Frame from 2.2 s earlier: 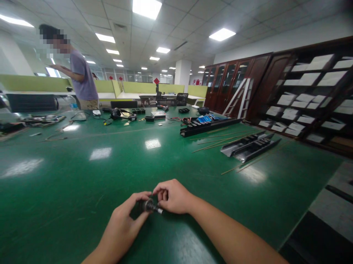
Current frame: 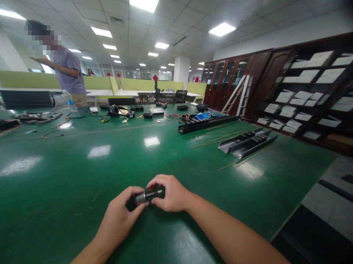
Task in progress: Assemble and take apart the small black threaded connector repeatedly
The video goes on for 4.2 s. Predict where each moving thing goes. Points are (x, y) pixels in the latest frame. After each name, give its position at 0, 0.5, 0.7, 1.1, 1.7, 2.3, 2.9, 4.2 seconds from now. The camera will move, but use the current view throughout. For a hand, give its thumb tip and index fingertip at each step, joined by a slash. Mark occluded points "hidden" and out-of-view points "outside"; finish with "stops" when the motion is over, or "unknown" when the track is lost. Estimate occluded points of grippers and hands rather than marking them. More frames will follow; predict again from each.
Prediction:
black connector with silver collar: (144, 197) (144, 199) (144, 200) (144, 200) (144, 199) (143, 198) (142, 197) (138, 193)
left hand: (145, 202)/(144, 194) (145, 203)/(145, 195) (145, 204)/(145, 197) (145, 204)/(145, 196) (144, 202)/(144, 195) (143, 202)/(143, 194) (143, 201)/(141, 193) (140, 198)/(138, 185)
right hand: (154, 202)/(148, 191) (149, 205)/(149, 197) (150, 205)/(150, 198) (150, 205)/(150, 199) (150, 205)/(151, 199) (151, 202)/(153, 197) (153, 199)/(154, 194) (156, 194)/(157, 190)

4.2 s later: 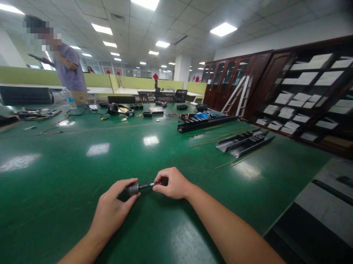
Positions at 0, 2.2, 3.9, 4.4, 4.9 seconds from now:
left hand: (138, 193)/(136, 181) (121, 206)/(126, 190) unknown
right hand: (154, 190)/(155, 186) (152, 199)/(153, 194) (148, 204)/(150, 200) (148, 206)/(150, 201) (154, 197)/(151, 193)

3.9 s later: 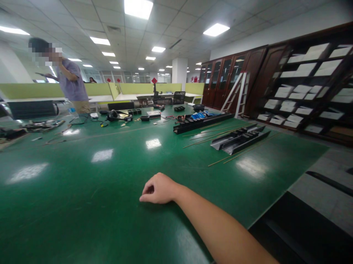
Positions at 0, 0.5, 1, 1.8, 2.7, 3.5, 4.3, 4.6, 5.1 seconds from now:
black connector with silver collar: hidden hidden (94, 191) (137, 201) (136, 200) (138, 191) stops
right hand: (140, 201)/(143, 198) (140, 203)/(143, 199) (146, 195)/(144, 191) (148, 194)/(144, 190) (148, 195)/(144, 191) (145, 196)/(142, 189) (143, 193)/(142, 190) stops

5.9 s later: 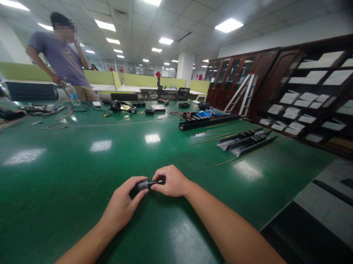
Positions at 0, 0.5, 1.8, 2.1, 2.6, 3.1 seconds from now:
left hand: (146, 189)/(147, 181) (144, 190)/(145, 181) (142, 190)/(142, 181) (141, 189)/(141, 180) stops

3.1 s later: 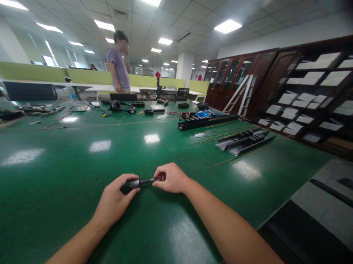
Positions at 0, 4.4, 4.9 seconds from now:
right hand: (154, 185)/(155, 181) (150, 196)/(150, 189) (152, 194)/(150, 189)

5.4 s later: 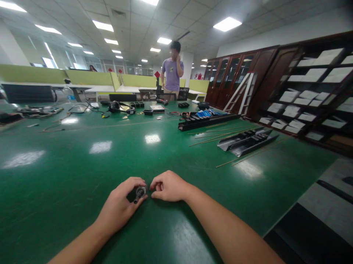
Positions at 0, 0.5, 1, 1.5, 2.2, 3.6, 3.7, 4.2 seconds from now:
left hand: (144, 195)/(145, 188) (144, 197)/(145, 190) (145, 197)/(145, 189) (143, 195)/(143, 178) (143, 193)/(142, 180) (145, 195)/(147, 185) stops
right hand: (153, 197)/(151, 192) (152, 198)/(150, 193) (152, 198)/(151, 194) (155, 191)/(149, 187) (152, 192)/(147, 172) (150, 193)/(149, 189) stops

